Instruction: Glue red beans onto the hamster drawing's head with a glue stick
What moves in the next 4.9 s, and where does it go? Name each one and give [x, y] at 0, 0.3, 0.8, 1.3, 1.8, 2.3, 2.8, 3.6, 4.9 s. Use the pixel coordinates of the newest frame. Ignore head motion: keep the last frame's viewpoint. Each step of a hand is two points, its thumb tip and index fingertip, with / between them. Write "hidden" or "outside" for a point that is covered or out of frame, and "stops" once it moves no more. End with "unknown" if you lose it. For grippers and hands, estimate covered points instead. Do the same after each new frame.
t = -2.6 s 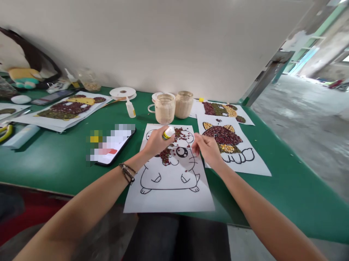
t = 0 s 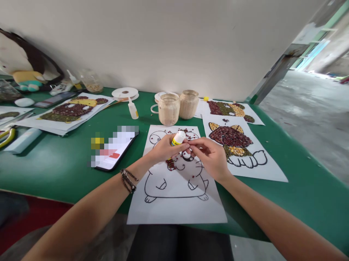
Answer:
white and yellow glue stick: [178, 139] [179, 139] [181, 142] [181, 139] [187, 146] [190, 145] [188, 147] [188, 148] [185, 144]
small bean: [189, 142] [190, 144] [194, 142] [195, 140] [196, 141] [199, 140] [196, 145] [195, 144] hidden
left hand: [190, 145]/[188, 147] [192, 147]/[186, 149] [193, 149]/[190, 145] [189, 143]/[186, 143] [189, 150]/[188, 147] [189, 149]/[191, 145] [187, 152]/[188, 149] [186, 152]/[184, 151] [187, 149]/[183, 150]
right hand: [192, 146]/[187, 144] [192, 146]/[189, 148] [199, 140]/[197, 143] [196, 140]/[196, 141] [198, 142]/[196, 144] [201, 141]/[200, 143] [198, 145]/[196, 147] [199, 146]/[193, 149] [218, 139]/[217, 140]

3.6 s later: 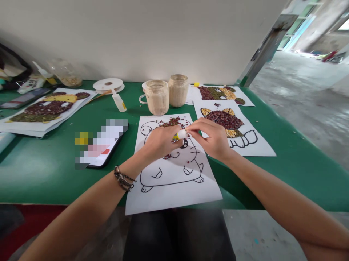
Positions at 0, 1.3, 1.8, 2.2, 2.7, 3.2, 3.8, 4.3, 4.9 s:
right hand: [191, 131]/[185, 135] [209, 121]/[208, 122] [227, 141]/[226, 144] [224, 141]/[225, 146] [224, 144]/[221, 147] [226, 144]/[219, 145] [226, 145]/[220, 146] [224, 140]/[222, 144] [228, 143]/[222, 144]

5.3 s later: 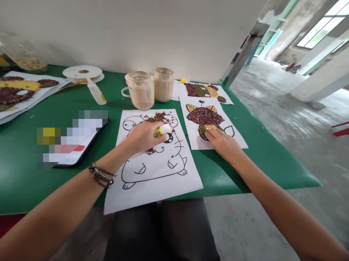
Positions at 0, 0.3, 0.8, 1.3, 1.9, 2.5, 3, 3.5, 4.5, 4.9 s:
right hand: [212, 137]/[208, 139] [209, 135]/[209, 137] [211, 132]/[207, 135] [211, 132]/[204, 129] [207, 134]/[205, 130] [206, 133]/[202, 131] [205, 133]/[203, 135] [208, 135]/[203, 136] stops

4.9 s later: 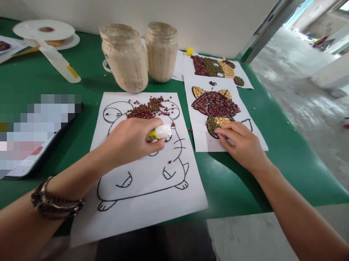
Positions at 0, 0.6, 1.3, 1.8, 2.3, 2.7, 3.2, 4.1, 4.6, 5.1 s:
white and yellow glue stick: [159, 133] [159, 132] [142, 111] [126, 96] [137, 106] [145, 112] [149, 117] [146, 114] stops
small bean: hidden hidden hidden hidden [166, 96] [156, 94] [150, 105] [151, 106] [155, 106] hidden
left hand: [158, 138]/[157, 136] [158, 138]/[157, 136] [149, 116]/[144, 123] [139, 104]/[136, 108] [147, 112]/[143, 118] [153, 118]/[148, 123] [156, 124]/[154, 124] [153, 119]/[149, 120] [152, 119]/[149, 120] [155, 119]/[146, 125]
right hand: [220, 136]/[213, 135] [221, 133]/[218, 130] [215, 125]/[224, 137] [168, 105]/[165, 111] [168, 97]/[166, 100] [160, 96]/[159, 98] [154, 107]/[153, 112] [154, 107]/[153, 110] [154, 108]/[156, 112] [234, 113]/[232, 116]

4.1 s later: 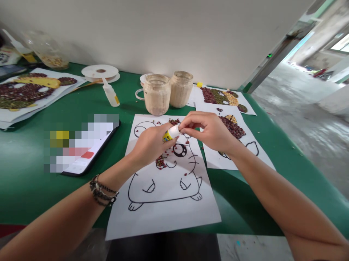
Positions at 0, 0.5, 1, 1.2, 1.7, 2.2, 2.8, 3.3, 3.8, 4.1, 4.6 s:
white and yellow glue stick: [171, 133] [172, 133] [172, 134] [171, 135] [172, 135] [173, 136] [173, 136] [173, 136] [173, 136] [172, 135] [153, 118]
left hand: [176, 137]/[172, 138] [176, 137]/[172, 138] [178, 138]/[171, 141] [178, 138]/[171, 142] [178, 139]/[171, 143] [179, 140]/[172, 143] [178, 140]/[171, 143] [179, 140]/[172, 143] [178, 139]/[171, 143] [178, 138]/[170, 143] [164, 120]/[159, 126]
right hand: [181, 130]/[180, 132] [182, 131]/[183, 133] [239, 137]/[237, 139] [232, 152]/[230, 154] [226, 153]/[226, 156] [225, 156]/[226, 156] [226, 155]/[226, 157] [226, 154]/[226, 156] [233, 150]/[232, 154] [229, 149]/[227, 150] [193, 133]/[197, 144]

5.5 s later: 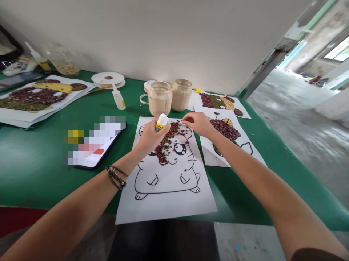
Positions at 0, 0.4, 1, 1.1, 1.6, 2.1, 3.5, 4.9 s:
white and yellow glue stick: [161, 123] [166, 125] [167, 126] [168, 128] [176, 136] [176, 134] [170, 126] [175, 136]
small bean: hidden [187, 126] [178, 129] [181, 127] [185, 130] [182, 130] hidden hidden
left hand: [170, 125]/[165, 130] [177, 131]/[174, 129] [176, 133]/[175, 132] [175, 135]/[175, 133] [180, 141]/[178, 142] [180, 143]/[181, 142] [175, 131]/[174, 132] [177, 142]/[175, 141]
right hand: [183, 123]/[182, 125] [187, 127]/[188, 127] [179, 130]/[181, 129] [181, 130]/[183, 127] [186, 131]/[187, 131] [193, 133]/[185, 131] [187, 138]/[184, 139] [190, 135]/[190, 136]

